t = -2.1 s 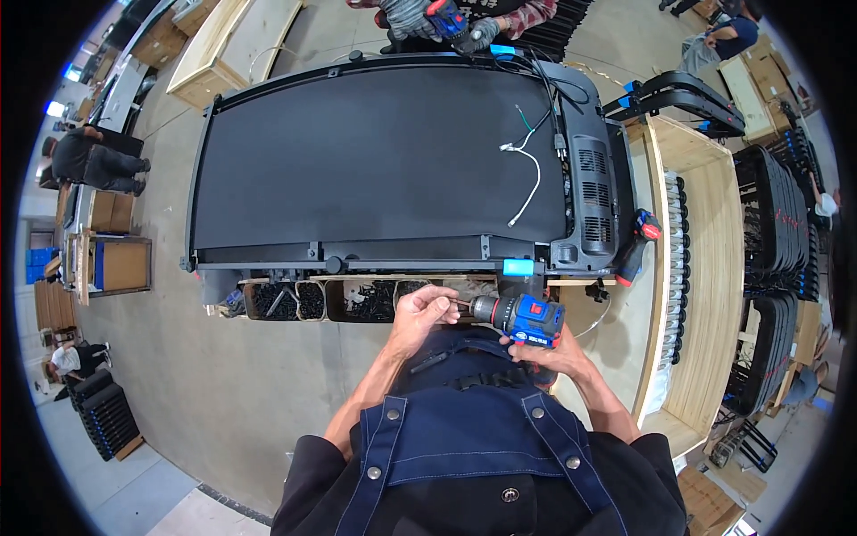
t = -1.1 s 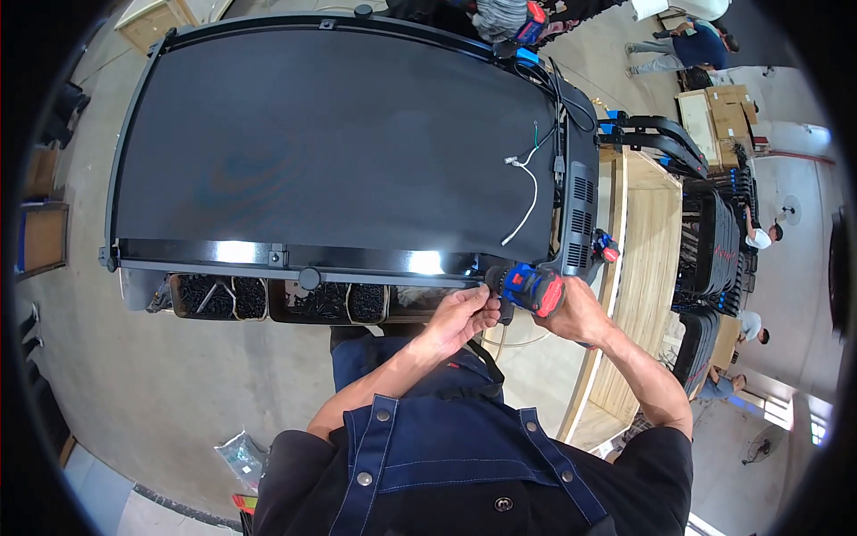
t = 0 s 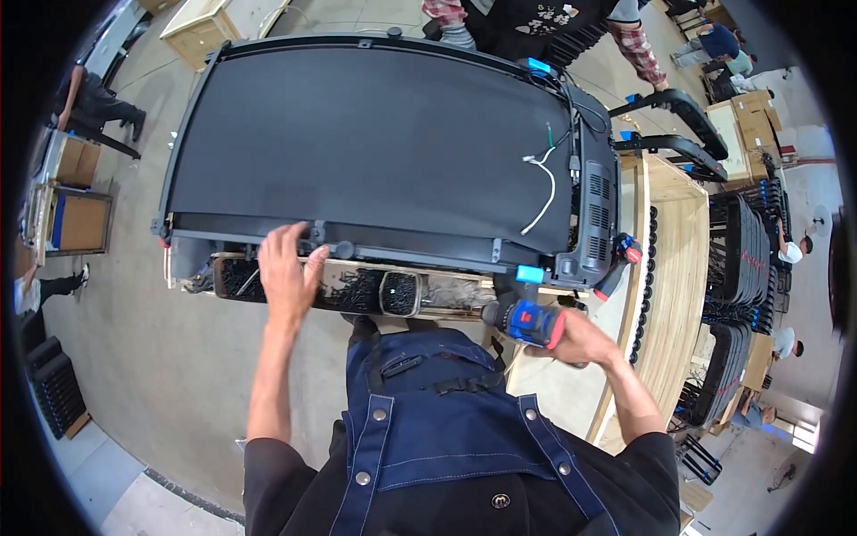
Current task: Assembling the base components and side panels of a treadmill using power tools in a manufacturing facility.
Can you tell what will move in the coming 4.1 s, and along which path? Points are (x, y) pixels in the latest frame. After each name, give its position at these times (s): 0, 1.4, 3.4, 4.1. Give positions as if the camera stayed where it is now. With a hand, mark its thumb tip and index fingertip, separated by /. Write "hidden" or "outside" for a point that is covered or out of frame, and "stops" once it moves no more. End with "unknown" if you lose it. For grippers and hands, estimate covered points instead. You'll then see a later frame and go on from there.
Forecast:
assembled treadmill base with motor cover: (395, 158) (277, 227) (77, 254) (58, 236)
left hand: (327, 250)/(307, 228) (148, 387)/(95, 368) (65, 293)/(67, 291) (53, 283)/(54, 278)
right hand: (531, 349)/(530, 327) (373, 173)/(337, 164) (64, 194)/(66, 207) (61, 180)/(64, 188)

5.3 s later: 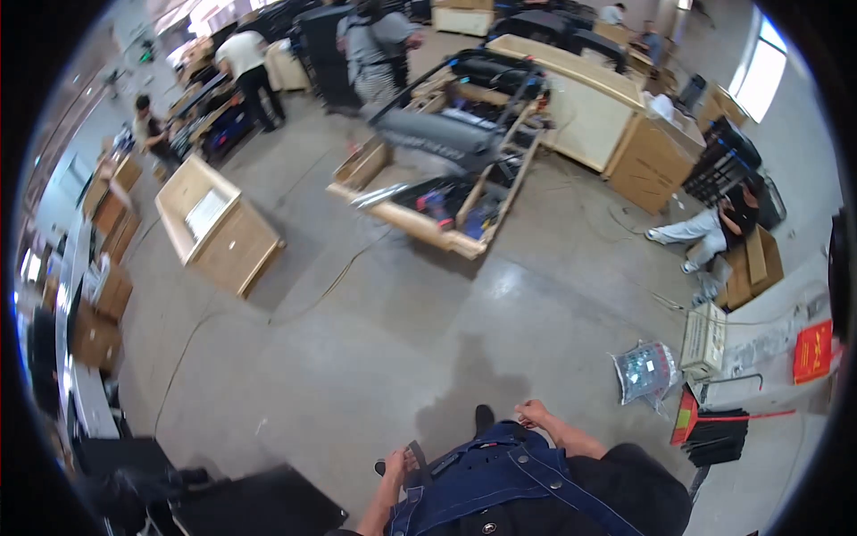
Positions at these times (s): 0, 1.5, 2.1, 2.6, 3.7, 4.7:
black metal support bar: hidden hidden (476, 146) (543, 148) (535, 91) (478, 104)
left hand: (406, 449)/(411, 448) (556, 294)/(563, 292) (563, 263)/(562, 271) (529, 187)/(529, 195) (510, 79)/(493, 80) (492, 97)/(480, 104)
right hand: (511, 412)/(516, 415) (491, 165)/(488, 160) (478, 146)/(480, 154) (576, 146)/(582, 151) (576, 96)/(573, 101) (484, 104)/(476, 104)

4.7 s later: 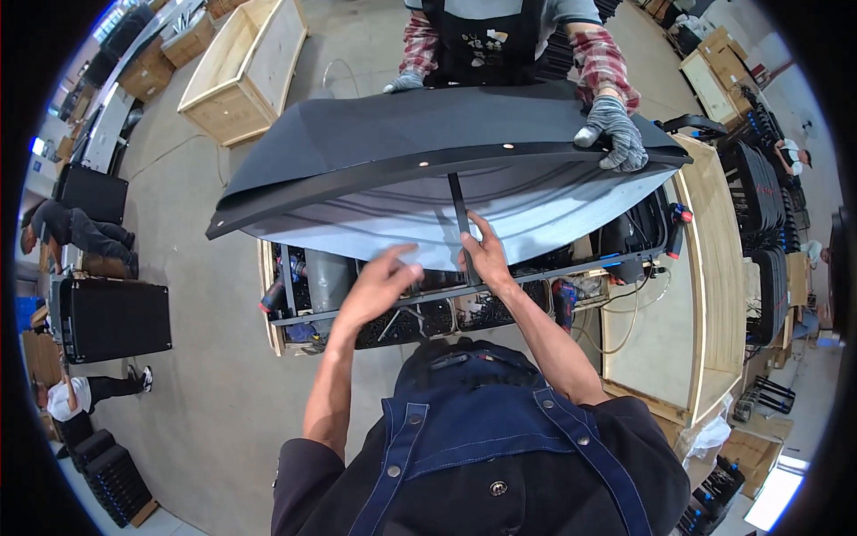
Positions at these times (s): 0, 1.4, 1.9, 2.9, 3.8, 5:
treadmill deck board with belt: (449, 167) (444, 204) (436, 206) (467, 208) (429, 199) (429, 199)
black pneumatic screwdriver with hose: hidden hidden hidden hidden (640, 283) (667, 333)
left hand: (418, 267)/(413, 247) (356, 296)/(365, 294) (364, 305)/(374, 310) (333, 317)/(342, 300) (439, 411)/(438, 414) (373, 316)/(369, 311)
right hand: (463, 235)/(467, 215) (637, 223)/(633, 229) (634, 237)/(632, 240) (628, 264)/(634, 249) (638, 279)/(632, 275) (690, 317)/(679, 302)

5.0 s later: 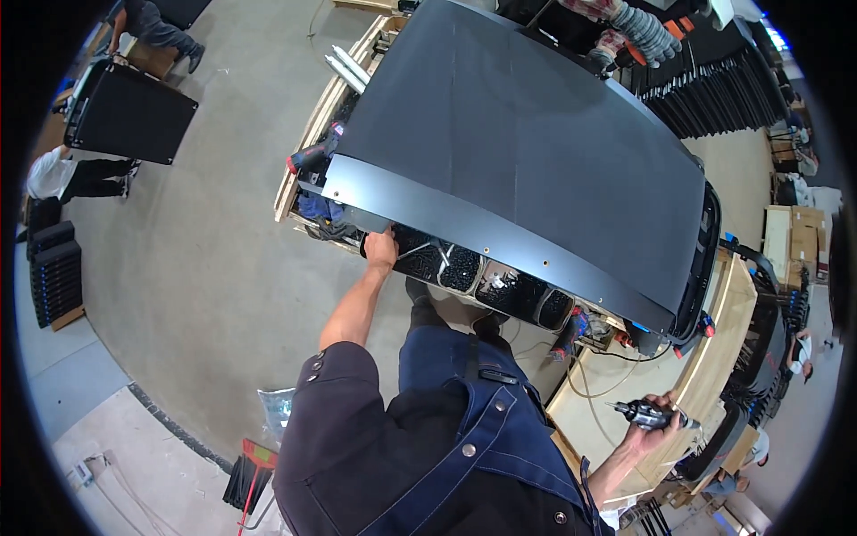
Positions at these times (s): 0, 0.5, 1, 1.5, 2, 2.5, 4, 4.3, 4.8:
black pneumatic screwdriver with hose: (651, 414) (650, 383) (680, 353) (684, 343) (689, 342) (666, 329) (620, 302) (606, 284) (602, 291)
silver T-shaped socket wrench: (428, 249) (428, 249) (428, 249) (428, 249) (428, 249) (428, 249) (428, 249) (428, 249) (433, 267)
long black deck bolt: hidden hidden (542, 313) (567, 325) (550, 275) hidden hidden hidden hidden
left hand: (390, 233)/(388, 226) (380, 240)/(373, 236) (531, 321)/(534, 310) (566, 331)/(560, 318) (542, 272)/(552, 277) (554, 285)/(555, 298) (548, 279)/(534, 266) (446, 280)/(440, 290) (408, 260)/(411, 248)
right hand: (678, 413)/(676, 395) (672, 370)/(674, 347) (668, 308)/(666, 272) (664, 297)/(658, 272) (638, 295)/(656, 263) (588, 278)/(612, 255) (560, 258)/(569, 221) (551, 291)/(568, 265) (460, 275)/(459, 267)

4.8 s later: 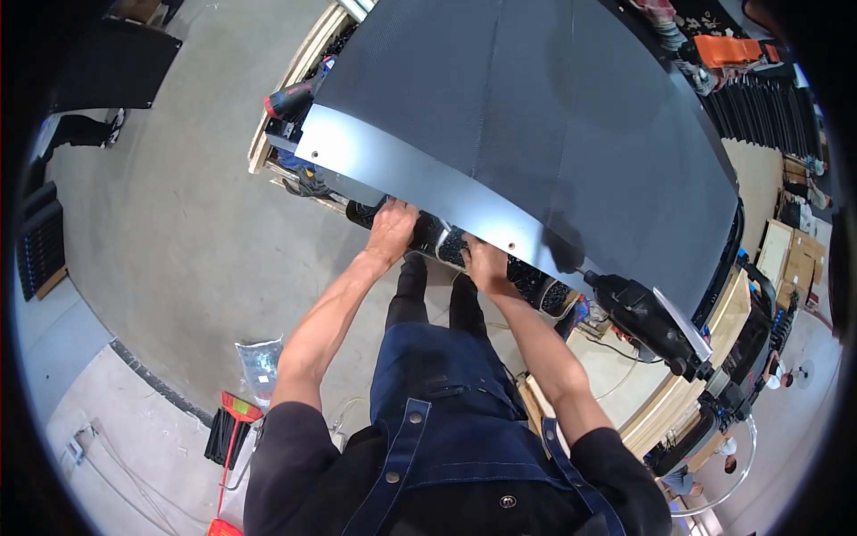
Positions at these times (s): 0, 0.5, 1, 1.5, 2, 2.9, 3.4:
black pneumatic screwdriver with hose: (649, 322) (649, 322) (649, 322) (649, 322) (649, 322) (663, 318) (667, 317)
silver T-shaped socket wrench: (439, 236) (428, 302) (497, 356) (549, 430) (566, 390) (519, 299) (525, 291)
small black nut: hidden hidden (515, 322) (557, 383) (557, 354) hidden hidden
left hand: (410, 223)/(415, 209) (438, 294)/(446, 281) (501, 341)/(498, 318) (540, 387)/(540, 362) (544, 371)/(553, 359) (561, 245)/(560, 251) (558, 244)/(555, 231)
right hand: (468, 246)/(468, 237) (475, 250)/(477, 245) (521, 330)/(524, 318) (553, 389)/(567, 388) (558, 359)/(565, 358) (610, 314)/(658, 271) (618, 309)/(652, 284)

